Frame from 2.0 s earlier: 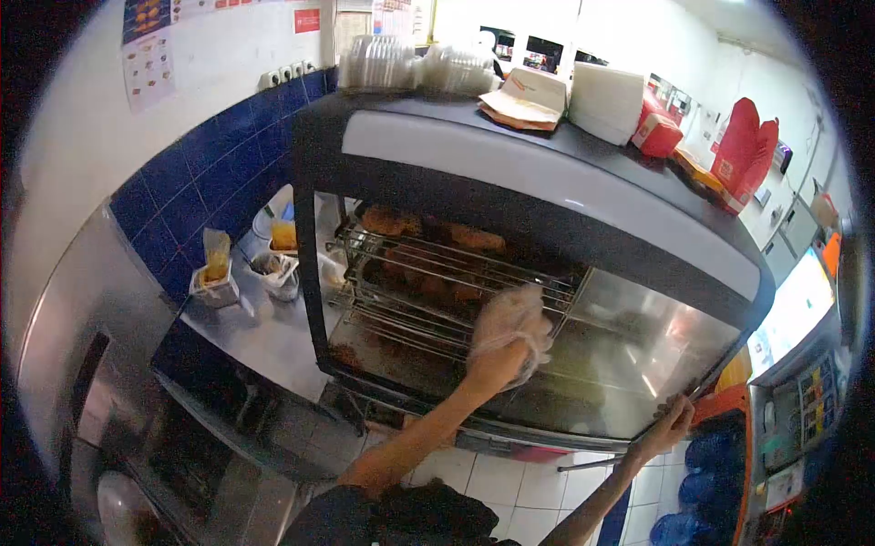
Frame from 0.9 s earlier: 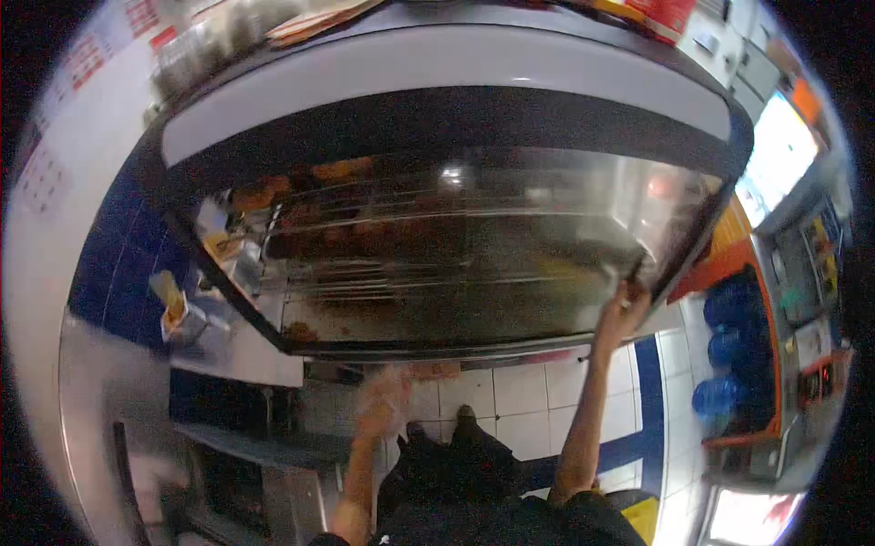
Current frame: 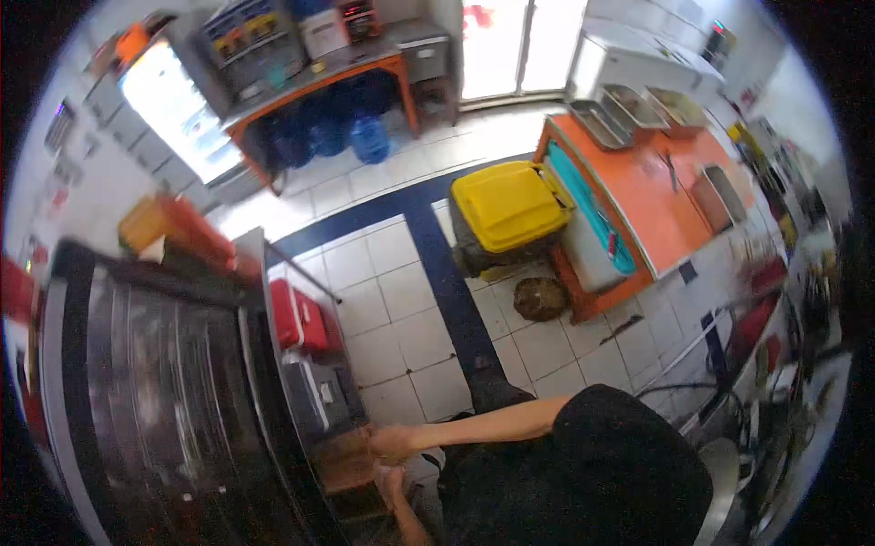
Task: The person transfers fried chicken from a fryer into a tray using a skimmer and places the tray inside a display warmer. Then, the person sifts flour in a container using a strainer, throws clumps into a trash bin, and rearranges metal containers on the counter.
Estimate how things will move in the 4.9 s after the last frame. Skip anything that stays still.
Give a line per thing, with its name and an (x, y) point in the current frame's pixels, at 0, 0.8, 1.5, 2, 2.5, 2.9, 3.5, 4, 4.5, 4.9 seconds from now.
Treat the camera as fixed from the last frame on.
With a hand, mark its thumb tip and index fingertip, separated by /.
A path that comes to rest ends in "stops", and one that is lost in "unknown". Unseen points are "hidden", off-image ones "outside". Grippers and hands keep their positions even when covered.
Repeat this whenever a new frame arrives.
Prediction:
round mesh strainer: hidden (649, 160) (649, 160) (649, 160) (649, 160) (649, 160) (649, 160) (649, 160) (614, 203) (646, 175)
left hand: (388, 452)/(390, 446) (551, 251)/(539, 248) (476, 143)/(473, 148) (454, 75)/(455, 76) (482, 34)/(490, 38) (552, 44)/(547, 49) (621, 59)/(623, 68) (674, 95)/(675, 100) (688, 141)/(688, 144) (673, 123)/(674, 128)
right hand: (383, 467)/(383, 454) (555, 277)/(557, 279) (476, 149)/(480, 154) (462, 82)/(463, 84) (490, 41)/(488, 44) (550, 50)/(551, 51) (616, 46)/(619, 46) (656, 77)/(659, 78) (616, 192)/(619, 198) (640, 154)/(647, 160)

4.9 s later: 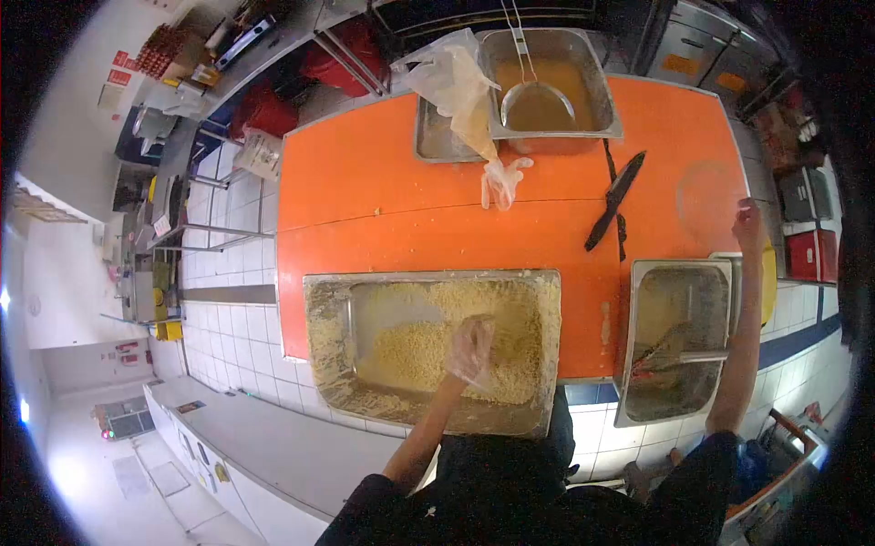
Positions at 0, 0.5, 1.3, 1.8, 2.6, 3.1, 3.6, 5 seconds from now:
round mesh strainer: (710, 198) (457, 371) (469, 383) (393, 330) (409, 342) (398, 338) (391, 333) (381, 318)
left hand: (483, 329)/(483, 317) (386, 336)/(385, 327) (467, 376)/(461, 349) (384, 346)/(381, 324) (394, 341)/(394, 326) (392, 338)/(388, 319) (392, 337)/(391, 322) (425, 347)/(426, 326)
right hand: (739, 218)/(741, 201) (526, 366)/(507, 342) (497, 390)/(519, 369) (501, 398)/(514, 388) (547, 399)/(561, 388) (522, 384)/(560, 373) (495, 384)/(503, 370) (530, 410)/(542, 404)

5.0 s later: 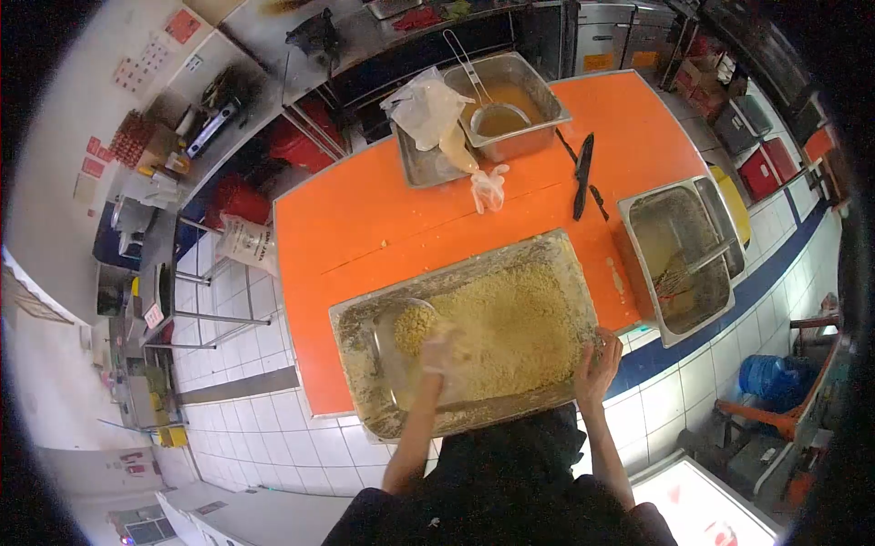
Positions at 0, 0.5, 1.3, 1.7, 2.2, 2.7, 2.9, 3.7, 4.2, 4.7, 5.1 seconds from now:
left hand: (467, 343)/(462, 325) (514, 306)/(499, 289) (542, 371)/(546, 354) (415, 342)/(418, 326) (520, 347)/(521, 328) (533, 374)/(529, 349) (566, 356)/(567, 330) (451, 342)/(436, 322) (559, 321)/(553, 297) (538, 345)/(535, 326) (511, 375)/(513, 358)

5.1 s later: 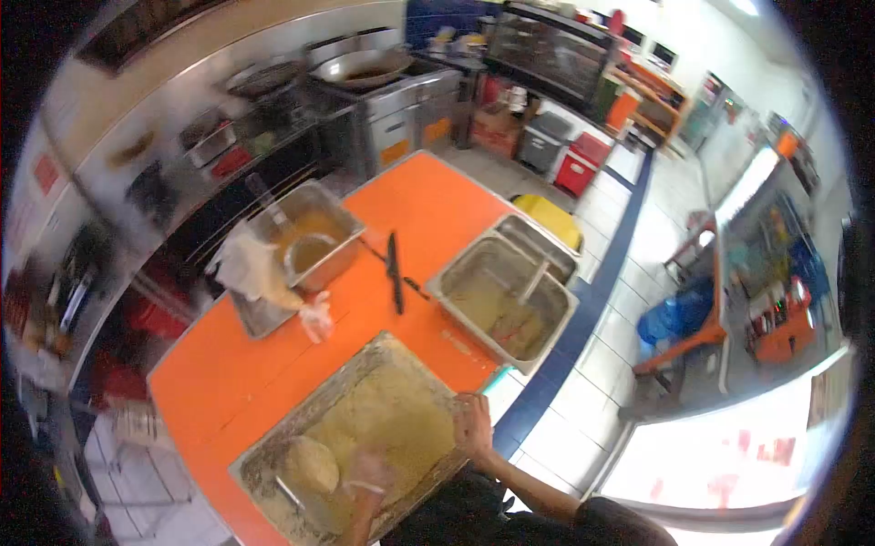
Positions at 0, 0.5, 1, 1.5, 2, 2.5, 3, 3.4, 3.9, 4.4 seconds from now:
round mesh strainer: (309, 465) (309, 465) (309, 465) (309, 465) (312, 463) (324, 451) (355, 436) (357, 435) (370, 423) (378, 427)
left hand: (403, 466)/(398, 451) (432, 460)/(423, 440) (379, 456)/(380, 448) unknown

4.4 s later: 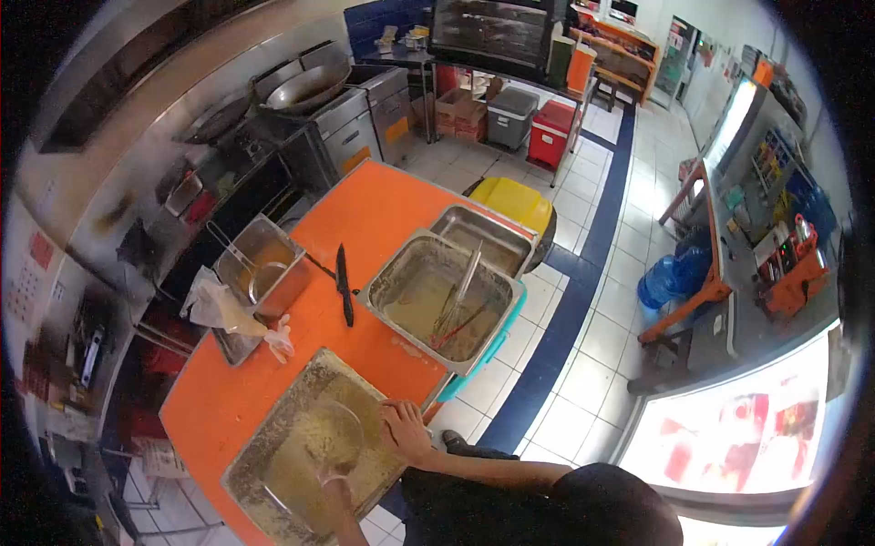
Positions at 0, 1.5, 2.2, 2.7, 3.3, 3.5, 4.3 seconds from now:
round mesh strainer: (330, 435) (280, 482) (277, 481) (277, 481) (277, 481) (280, 481) (291, 473)
left hand: (311, 468)/(314, 460) (326, 502)/(327, 498) (345, 403)/(337, 395) (406, 439)/(399, 421) (272, 485)/(268, 480) (269, 504)/(267, 499) (295, 498)/(281, 496)

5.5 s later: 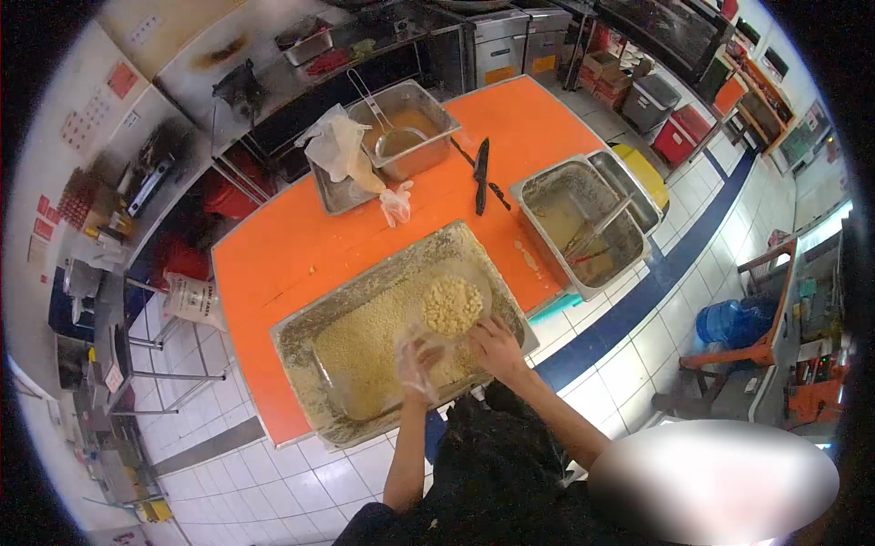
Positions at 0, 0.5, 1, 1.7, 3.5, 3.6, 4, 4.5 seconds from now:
round mesh strainer: (451, 303) (499, 309) (724, 276) (737, 229) (653, 167) (649, 165) (630, 151) (587, 125)
left hand: (414, 341)/(409, 328) (349, 360)/(347, 352) (658, 149)/(656, 158) (660, 173)/(657, 170) (682, 143)/(676, 143) (691, 148)/(682, 145) (665, 301)/(658, 297) (506, 375)/(502, 373)
right hand: (472, 349)/(467, 339) (522, 355)/(521, 345) (720, 312)/(723, 307) (736, 244)/(738, 239) (658, 197)/(655, 198) (675, 175)/(671, 176) (709, 157)/(708, 156) (599, 131)/(595, 131)

